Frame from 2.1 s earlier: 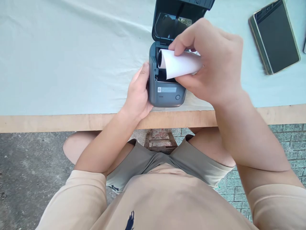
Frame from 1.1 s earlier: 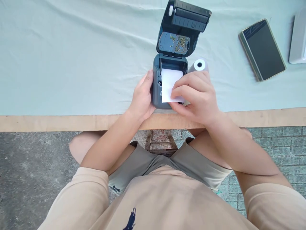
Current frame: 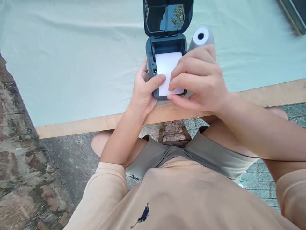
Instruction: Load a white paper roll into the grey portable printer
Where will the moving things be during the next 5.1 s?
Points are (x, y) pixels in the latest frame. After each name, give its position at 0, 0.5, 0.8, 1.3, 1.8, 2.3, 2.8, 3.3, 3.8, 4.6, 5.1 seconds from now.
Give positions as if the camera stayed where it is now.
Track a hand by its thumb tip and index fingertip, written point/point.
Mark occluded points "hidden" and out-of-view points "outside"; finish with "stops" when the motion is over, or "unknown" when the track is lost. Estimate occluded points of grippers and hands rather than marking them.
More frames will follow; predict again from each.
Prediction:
grey portable printer: (166, 66) (172, 67) (169, 65) (168, 67) (168, 69) (169, 67) stops
white paper roll with wide black core: (168, 68) (175, 73) (172, 85) (172, 85) (171, 88) (172, 87) (170, 88) (172, 63) (172, 69) outside (247, 9)
left hand: (168, 71)/(163, 61) (173, 81)/(167, 61) (167, 77)/(164, 64) (161, 62)/(165, 60) (158, 62)/(168, 63) (142, 55)/(166, 59) (142, 54)/(162, 58) (144, 55)/(161, 59) (147, 56)/(162, 59) (143, 56)/(160, 57) (144, 56)/(161, 57)
right hand: (171, 89)/(176, 87) (211, 39)/outside (186, 65)/(186, 62) (183, 64)/(180, 69) (177, 74)/(179, 37) (184, 63)/(178, 41) (178, 80)/(175, 42) (208, 17)/(192, 29) (183, 66)/(173, 58) outside (219, 42)/(239, 8)

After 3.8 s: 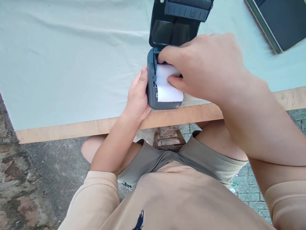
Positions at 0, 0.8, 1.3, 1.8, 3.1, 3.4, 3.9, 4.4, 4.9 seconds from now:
white paper roll with wide black core: (166, 78) (253, 9) (233, 30) (224, 41) stops
white paper roll with narrow core: (191, 58) (191, 58) (191, 58) (191, 58) (174, 65) (166, 68) (167, 64) (168, 69) (163, 78)
right hand: (177, 75)/(168, 67) (235, 20)/(253, 8) (210, 55)/(227, 27) (208, 40)/(220, 24) (184, 64)/(166, 52) (172, 65)/(160, 64) (167, 59)/(169, 68) (173, 71)/(167, 72) (159, 105)/(167, 98)

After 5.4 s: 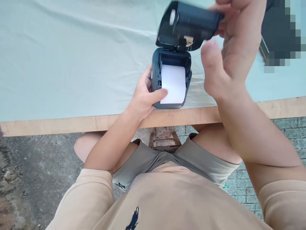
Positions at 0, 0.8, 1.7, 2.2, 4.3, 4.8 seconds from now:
white paper roll with narrow core: (173, 81) (169, 94) (174, 75) (173, 76) (256, 36) (256, 36)
left hand: (171, 88)/(165, 68) (159, 68)/(167, 65) (147, 62)/(162, 66) (149, 59)/(164, 65) (145, 59)/(163, 63) (143, 58)/(165, 61)
right hand: (209, 48)/(204, 17) (173, 74)/(179, 47) (218, 37)/(210, 62) (185, 63)/(175, 54) unknown

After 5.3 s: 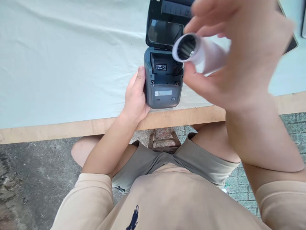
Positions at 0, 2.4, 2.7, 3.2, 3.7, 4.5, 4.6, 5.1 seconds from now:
white paper roll with wide black core: hidden (169, 80) (170, 95) (166, 96) (165, 95) (168, 76) (169, 76) (169, 78)
left hand: (138, 62)/(157, 66) (169, 95)/(161, 63) (169, 95)/(158, 66) (158, 76)/(159, 65) (136, 64)/(156, 68) (139, 63)/(158, 69) stops
right hand: (187, 66)/(170, 38) (170, 75)/(174, 71) (180, 61)/(176, 53) (169, 73)/(171, 51) (171, 86)/(170, 46) (199, 36)/(207, 49) (178, 64)/(181, 66) (178, 78)/(166, 65)

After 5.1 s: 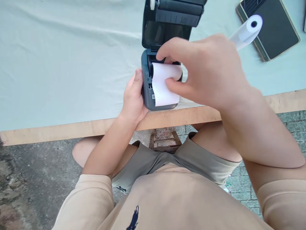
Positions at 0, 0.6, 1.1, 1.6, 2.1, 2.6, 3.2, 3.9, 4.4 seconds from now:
white paper roll with wide black core: (165, 78) (207, 34) (195, 50) (195, 53) stops
white paper roll with narrow core: (246, 33) (246, 33) (246, 33) (241, 38) (245, 33) (210, 47) (162, 67) (158, 74) (163, 78)
left hand: (136, 64)/(155, 68) (132, 64)/(152, 65) (132, 64)/(152, 66) (133, 63)/(152, 67) (132, 62)/(152, 66) (132, 61)/(152, 66) (133, 62)/(152, 66) (159, 85)/(152, 68) (163, 90)/(153, 68)
right hand: (176, 78)/(163, 64) (189, 48)/(198, 36) (188, 66)/(200, 45) (234, 40)/(255, 24) (235, 53)/(258, 21) unknown

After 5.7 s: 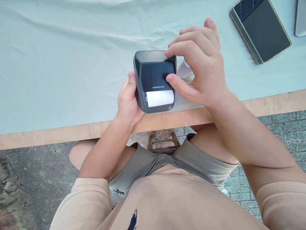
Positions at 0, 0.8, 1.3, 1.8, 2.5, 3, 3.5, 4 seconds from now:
white paper roll with wide black core: (185, 69) (185, 69) (185, 69) (185, 69) (191, 58) (191, 42) (143, 74) (149, 75)
white paper roll with narrow core: (160, 98) (159, 80) (166, 67) (237, 32) (225, 45) stops
right hand: (167, 77)/(165, 62) (169, 72)/(164, 74) (179, 79)/(164, 52) (207, 46)/(203, 35) (195, 61)/(190, 48) (189, 54)/(178, 30) (167, 67)/(142, 61) (165, 82)/(151, 60)

